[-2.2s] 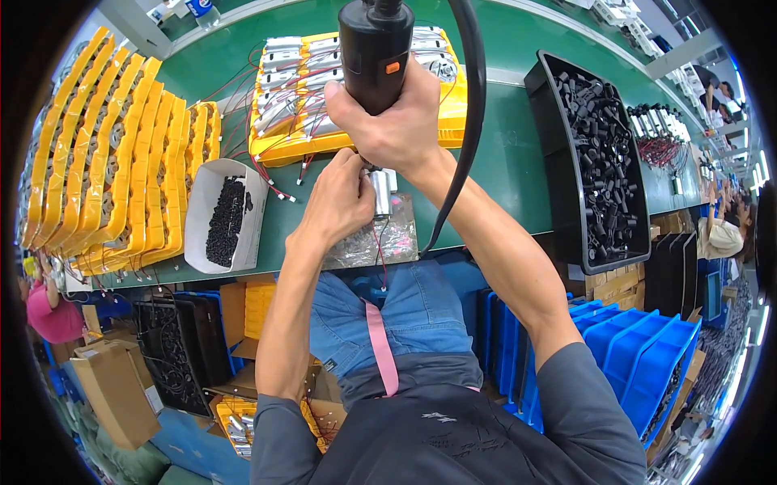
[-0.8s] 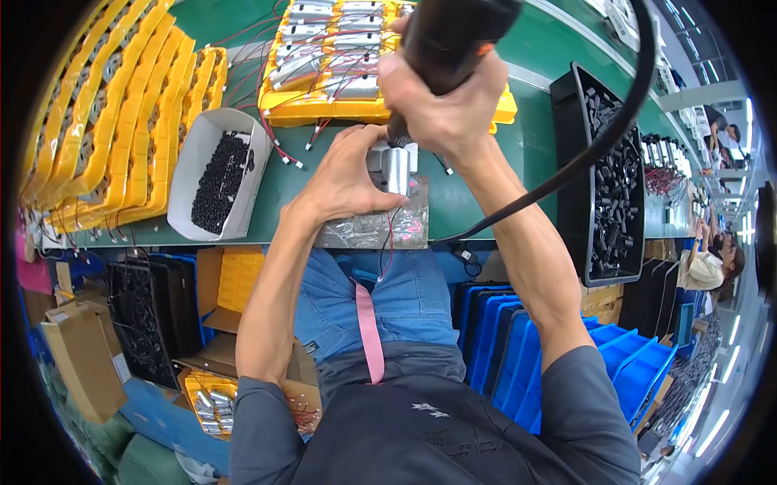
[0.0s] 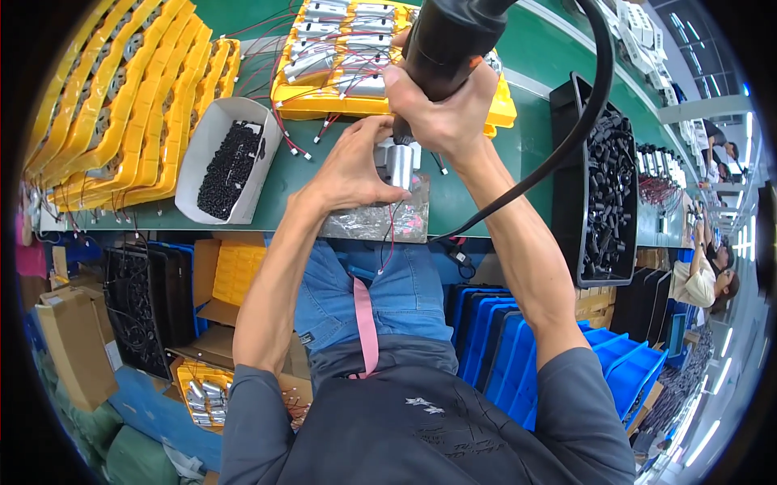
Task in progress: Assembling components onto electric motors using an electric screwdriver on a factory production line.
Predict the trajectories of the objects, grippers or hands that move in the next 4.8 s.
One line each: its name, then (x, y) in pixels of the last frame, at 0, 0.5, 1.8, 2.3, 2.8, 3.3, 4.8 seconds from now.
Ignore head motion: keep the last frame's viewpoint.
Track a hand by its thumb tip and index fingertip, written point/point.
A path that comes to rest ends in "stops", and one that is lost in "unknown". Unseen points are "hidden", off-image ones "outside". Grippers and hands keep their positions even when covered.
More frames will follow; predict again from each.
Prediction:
black electric screwdriver: (439, 58) (461, 57) (581, 184) (608, 250) (611, 275) (521, 206) (558, 100)
silver motor with wires: (401, 166) (400, 166) (403, 169) (399, 163) (513, 158) (522, 161) (522, 161)
silver motor with wires: (486, 64) (486, 64) (486, 64) (486, 64) (486, 64) (436, 39) (423, 259)
left hand: (401, 193)/(391, 122) (402, 194)/(392, 121) (411, 195)/(408, 120) (419, 191)/(391, 145) (521, 159)/(507, 131) (465, 57)/(432, 37) (471, 266)/(449, 225)
right hand: (377, 77)/(389, 49) (382, 82)/(386, 48) (555, 176)/(577, 109) (570, 256)/(586, 209) (570, 281)/(592, 231) (527, 247)/(550, 170) (572, 286)/(572, 277)

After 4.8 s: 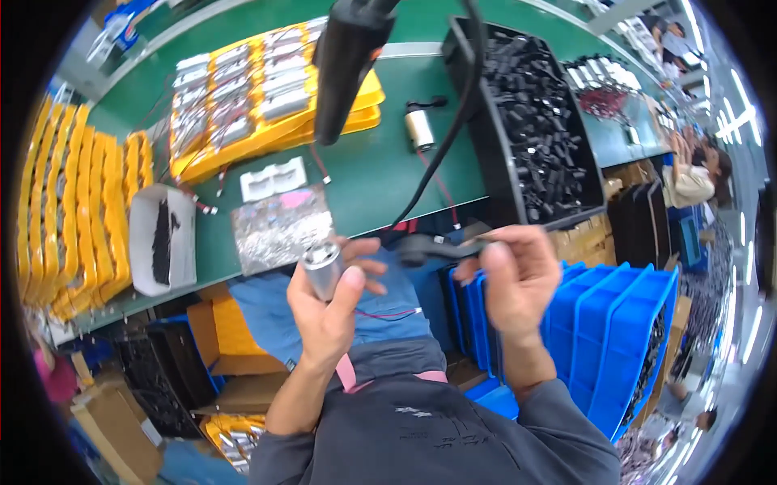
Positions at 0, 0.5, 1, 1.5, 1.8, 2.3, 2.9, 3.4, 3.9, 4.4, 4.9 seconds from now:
black electric screwdriver: (347, 58) (347, 58) (347, 58) (347, 58) (347, 58) (347, 58) (347, 58) (347, 58) (347, 58) (406, 134) (378, 146)
silver motor with wires: (323, 269) (304, 279) (331, 301) (336, 282) (317, 281) (309, 236) (301, 179) (294, 181) (279, 191) stops
black plastic crank arm: (439, 249) (363, 282) (368, 255) (350, 247) (333, 249) (305, 208) hidden hidden (287, 160) stops
left hand: (355, 263)/(339, 228) (346, 287)/(316, 254) (355, 302)/(326, 273) (336, 295)/(318, 259) (326, 289)/(312, 265) (322, 255)/(283, 228) (308, 203)/(285, 190) (306, 200)/(279, 186) (181, 250)/(172, 238) (173, 245)/(169, 245) (191, 222)/(190, 213)
right hand: (490, 247)/(491, 236) (376, 288)/(361, 263) (360, 251)/(340, 230) (343, 254)/(329, 228) (331, 256)/(319, 233) (304, 218)/(285, 205) (295, 158)/(288, 152) (292, 158)/(285, 149) (446, 78)/(474, 26) (358, 163)/(362, 113) (326, 182)/(334, 126)

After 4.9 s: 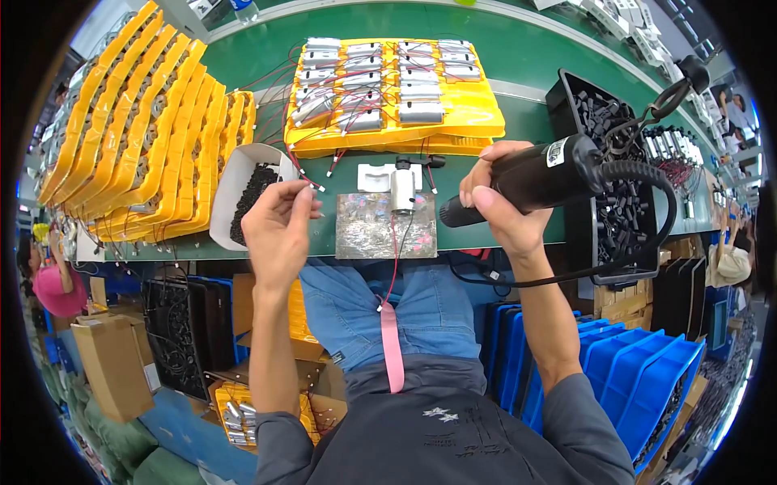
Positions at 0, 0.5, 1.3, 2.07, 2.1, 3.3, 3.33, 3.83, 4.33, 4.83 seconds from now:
black electric screwdriver: (532, 179) (541, 195) (536, 184) (546, 152) (543, 150) (501, 115) (489, 106) (455, 84) (450, 84) (444, 84)
left hand: (303, 191)/(302, 182) (266, 225)/(264, 220) (246, 196)/(249, 183) (404, 208)/(402, 199) (407, 208)/(405, 199) (410, 184)/(403, 176) (409, 179)/(402, 172) (393, 175)/(400, 162) (395, 177)/(401, 163) (410, 207)/(401, 152)
right hand: (473, 195)/(486, 149) (486, 207)/(502, 163) (481, 196)/(496, 152) (472, 155)/(493, 105) (468, 153)/(490, 104) (437, 116)/(451, 83) (431, 110)/(444, 79) (406, 97)/(417, 76) unknown

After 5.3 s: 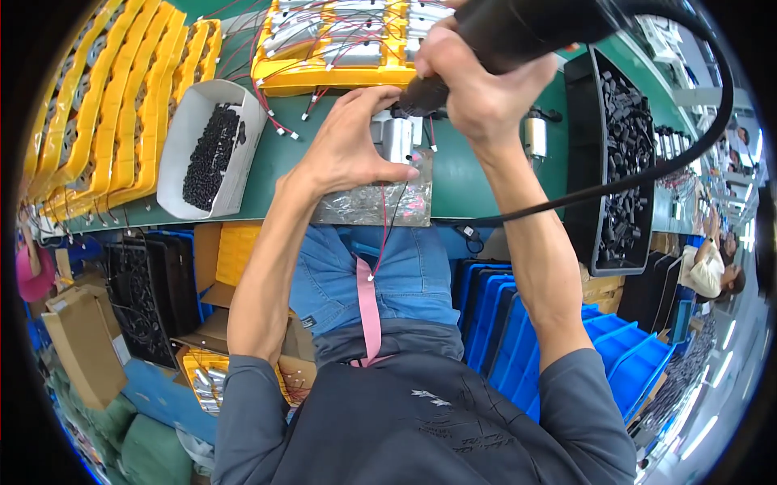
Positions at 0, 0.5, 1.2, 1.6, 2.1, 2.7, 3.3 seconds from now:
black electric screwdriver: (510, 34) (471, 21) (450, 17) (642, 228) (660, 287) (658, 312) (654, 289)
silver motor with wires: (398, 139) (396, 141) (403, 136) (406, 136) (400, 131) (518, 121) (532, 136)
black plastic crank arm: (419, 114) (419, 114) (419, 114) (419, 114) (430, 112) (542, 105) (557, 117)
left hand: (408, 172)/(397, 94) (410, 169)/(394, 91) (413, 165)/(394, 89) (416, 158)/(387, 104) (407, 144)/(378, 108) (529, 123)/(505, 86) (553, 162)/(526, 99)
right hand: (431, 39)/(464, 6) (410, 57)/outside (377, 48)/(385, 17) (592, 208)/(629, 151) (596, 263)/(632, 229) (591, 282)/(632, 249) (587, 264)/(622, 229)

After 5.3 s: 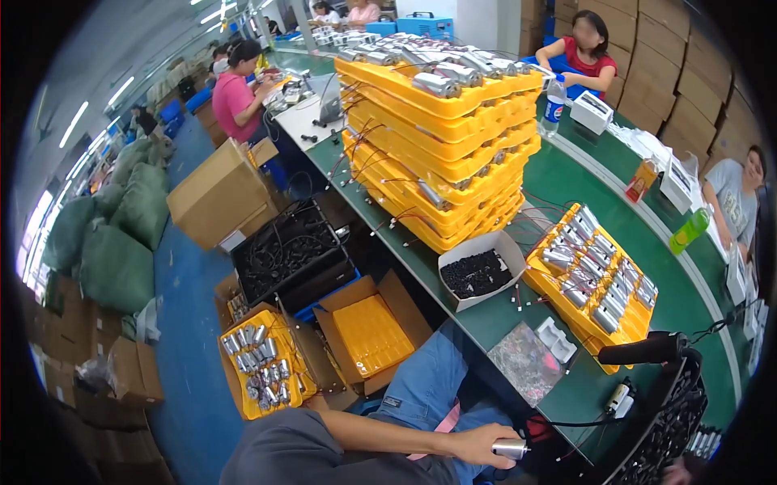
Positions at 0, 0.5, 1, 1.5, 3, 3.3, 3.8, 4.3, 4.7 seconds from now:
silver motor with wires: (509, 449) (524, 394) (521, 399) (506, 408) (513, 424) (513, 423) (518, 408) (570, 355) (568, 353)
black plastic crank arm: hidden (507, 439) (559, 421) (526, 436) (549, 424) (551, 424) (554, 405) hidden hidden
left hand: (507, 464)/(519, 448) (535, 410)/(535, 409) (539, 419)/(538, 407) (522, 424)/(522, 410) (518, 440)/(515, 427) (522, 437)/(514, 428) (531, 418)/(524, 404) (570, 368)/(562, 358) (566, 367)/(562, 357)

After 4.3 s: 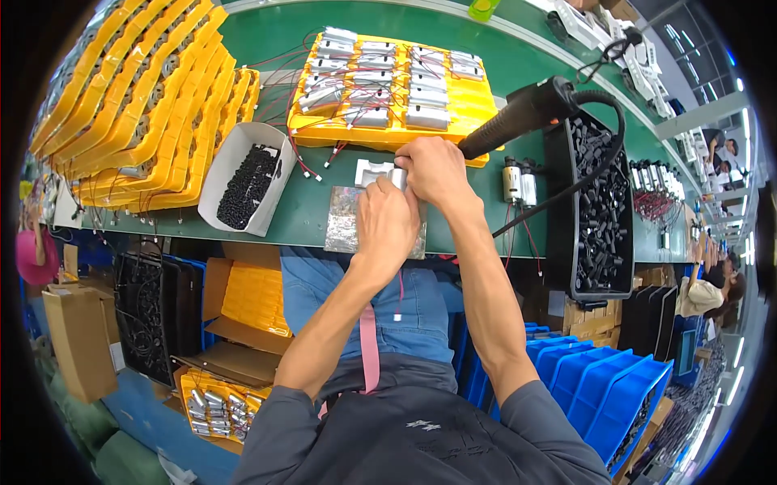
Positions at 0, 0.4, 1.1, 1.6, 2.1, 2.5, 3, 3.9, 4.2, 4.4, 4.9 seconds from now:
black electric screwdriver: (520, 115) (520, 115) (520, 115) (550, 194) (507, 128) (504, 130) (461, 87) (419, 80) (422, 85) (429, 90) (432, 84)
silver motor with wires: (398, 179) (395, 179) (405, 188) (405, 188) (405, 188) (408, 194) (411, 187) (412, 192) (407, 185) (402, 184) (400, 179)
left hand: (408, 193)/(391, 190) (404, 193)/(391, 188) (249, 197)/(242, 184) (244, 170)/(242, 164) (396, 178)/(395, 169) (404, 182)/(395, 178) (402, 177)/(395, 169) (405, 180)/(396, 163) (412, 187)/(403, 168) stops
right hand: (401, 159)/(404, 159) (403, 163)/(404, 163) (620, 178)/(650, 151) (508, 189)/(521, 153) (459, 123)/(477, 90) (451, 127)/(467, 95) (416, 98)/(429, 76) (393, 104)/(406, 87) (386, 105)/(396, 87) (380, 111)/(388, 91) (381, 118)/(390, 103)

